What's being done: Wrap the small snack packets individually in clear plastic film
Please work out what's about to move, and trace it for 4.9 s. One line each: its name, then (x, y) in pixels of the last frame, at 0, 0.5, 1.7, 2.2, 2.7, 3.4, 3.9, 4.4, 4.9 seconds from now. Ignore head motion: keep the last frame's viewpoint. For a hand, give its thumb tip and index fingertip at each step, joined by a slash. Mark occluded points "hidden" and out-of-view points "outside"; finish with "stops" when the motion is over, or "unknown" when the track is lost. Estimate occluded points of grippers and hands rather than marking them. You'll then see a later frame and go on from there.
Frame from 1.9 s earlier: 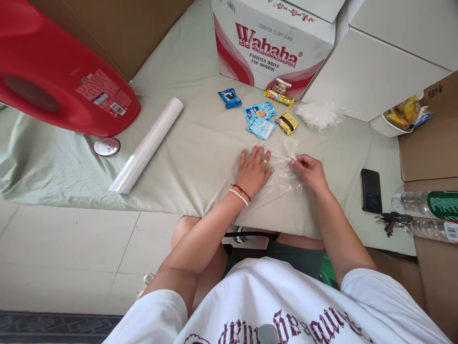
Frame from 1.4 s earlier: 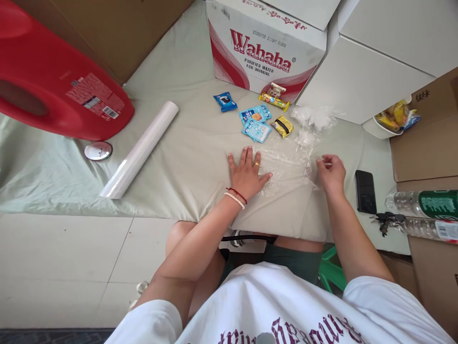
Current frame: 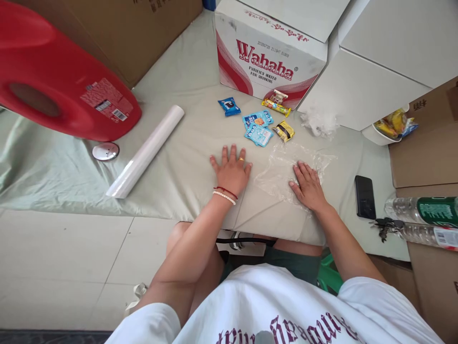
clear plastic film sheet: (292, 174) (289, 175) (287, 182) (289, 182) (289, 184) (285, 181) (281, 183) (279, 182) (276, 180)
yellow snack packet with black stripe: (284, 131) (284, 131) (284, 131) (284, 131) (302, 149) (285, 175) (280, 176) stops
left hand: (250, 163)/(245, 150) (267, 175)/(267, 174) (274, 179)/(274, 164) (276, 181)/(271, 163) (277, 180)/(271, 161) (267, 177)/(264, 164) (262, 174)/(262, 158) (264, 177)/(266, 161) (248, 167)/(253, 156)
right hand: (291, 183)/(292, 165) (287, 188)/(285, 171) (299, 188)/(296, 173) (293, 138)/(301, 128) (299, 158)/(305, 141) (284, 185)/(283, 169) (278, 186)/(277, 169) (277, 185)/(275, 168) (282, 187)/(281, 169)

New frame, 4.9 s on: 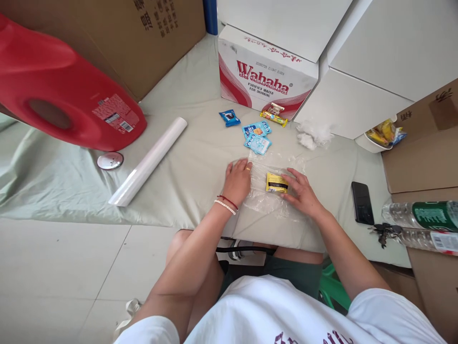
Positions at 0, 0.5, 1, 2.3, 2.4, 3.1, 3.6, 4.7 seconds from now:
red snack packet: (276, 109) (276, 109) (276, 109) (298, 193) (299, 179) (271, 177) (275, 181) (274, 181)
left hand: (248, 174)/(252, 164) (245, 184)/(258, 184) (248, 196)/(261, 182) (260, 195)/(261, 179) (258, 197)/(262, 177) (256, 197)/(262, 180) (243, 186)/(260, 182) (245, 172)/(245, 164)
right hand: (282, 194)/(280, 176) (290, 218)/(284, 205) (287, 130)/(290, 122) (304, 197)/(301, 193) (305, 186)/(305, 182) (270, 186)/(269, 171) (276, 191)/(272, 174) (291, 167)/(286, 162)

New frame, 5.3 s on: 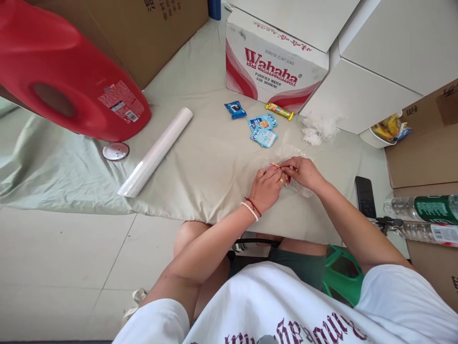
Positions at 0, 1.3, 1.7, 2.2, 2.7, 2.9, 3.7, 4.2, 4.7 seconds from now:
clear plastic film sheet: (288, 172) (275, 168) (283, 174) (291, 174) (274, 165) (273, 165) (284, 178) (345, 150) (343, 141)
yellow snack packet with black stripe: hidden hidden hidden hidden hidden hidden (284, 178) (346, 150) (344, 141)
red snack packet: (283, 176) (275, 173) (284, 173) (282, 170) (273, 165) (273, 165) hidden hidden hidden
left hand: (280, 182)/(285, 176) (264, 164)/(263, 162) (281, 175)/(286, 176) (280, 184)/(291, 178) (280, 183)/(287, 183) (275, 183)/(280, 189) (284, 175)/(282, 169) (284, 175)/(280, 167) (281, 173)/(278, 165)
right hand: (284, 169)/(279, 169) (282, 180)/(272, 173) (280, 183)/(271, 180) (300, 180)/(302, 172) (279, 162)/(276, 164) (276, 159)/(274, 162) (291, 177)/(288, 171) (347, 148)/(352, 151) unknown

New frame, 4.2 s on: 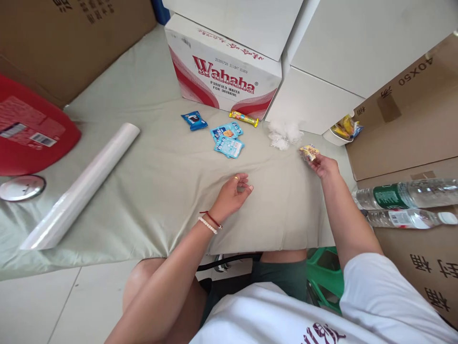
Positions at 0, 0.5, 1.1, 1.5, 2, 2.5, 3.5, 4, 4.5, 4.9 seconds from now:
clear plastic film sheet: (310, 153) (308, 144) (306, 134) stops
yellow snack packet with black stripe: (310, 153) (308, 144) (306, 134) stops
clear plastic film sheet: hidden hidden (254, 164) (244, 177) (257, 188) (271, 199) (238, 175) (240, 169) (245, 176) (240, 183)
left hand: (252, 187)/(249, 178) (249, 185)/(247, 176) (238, 172)/(238, 172) (242, 178)/(236, 175) (238, 186)/(233, 177) (241, 197)/(244, 183) (232, 169)/(229, 174) (230, 168)/(226, 167) (232, 170)/(231, 174) (235, 170)/(236, 181)

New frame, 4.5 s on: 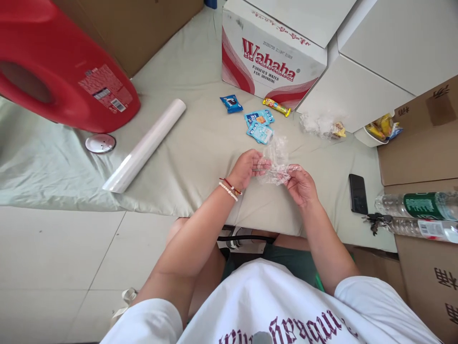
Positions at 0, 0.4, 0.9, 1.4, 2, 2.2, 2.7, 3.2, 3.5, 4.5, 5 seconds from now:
clear plastic film sheet: (276, 161) (269, 166) (262, 155) (263, 159) (263, 153) (271, 160) (279, 162) (279, 171) (277, 163) (297, 163) (280, 161)
left hand: (265, 152)/(262, 157) (266, 154)/(265, 164) (248, 136)/(253, 150) (252, 140)/(257, 150) (262, 143)/(261, 156) (269, 156)/(263, 158) (249, 142)/(252, 152) (257, 145)/(258, 158) (254, 146)/(256, 160) (269, 151)/(267, 151) (279, 168)/(273, 158)
right hand: (287, 171)/(291, 169) (282, 176)/(284, 170) (291, 187)/(292, 185) (277, 186)/(280, 186) (276, 176)/(275, 177) (288, 170)/(289, 173) (312, 179)/(314, 182) (297, 164)/(296, 164) (294, 151)/(299, 153) (283, 166)/(283, 166) (268, 163)/(269, 162)

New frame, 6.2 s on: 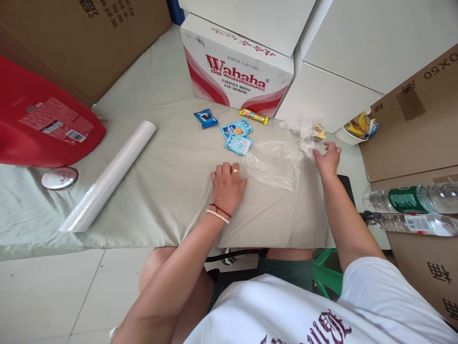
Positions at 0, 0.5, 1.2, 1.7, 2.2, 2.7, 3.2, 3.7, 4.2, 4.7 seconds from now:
clear plastic film sheet: (273, 164) (276, 162) (272, 172) (262, 176) (260, 180) (261, 186) (266, 186) (263, 188) (264, 190) (263, 195)
crumpled pile of plastic film: (302, 133) (293, 124) (288, 130) stops
long yellow snack bar: (254, 117) (254, 117) (254, 117) (254, 117) (254, 117) (254, 117) (254, 117) (254, 117) (245, 103) (211, 116)
left hand: (243, 177)/(240, 167) (248, 185)/(258, 178) (262, 194)/(257, 205) (241, 206)/(244, 179) (236, 211)/(242, 178) (230, 210)/(246, 183) (245, 181)/(250, 171) (245, 181)/(246, 166) stops
right hand: (311, 150)/(318, 146) (291, 130)/(299, 121) (307, 132)/(316, 121) (278, 193)/(280, 175) (277, 214)/(277, 204) (286, 211)/(276, 206) (234, 217)/(229, 203) (261, 145)/(258, 144) (244, 111)/(249, 110) (209, 129)/(215, 118)

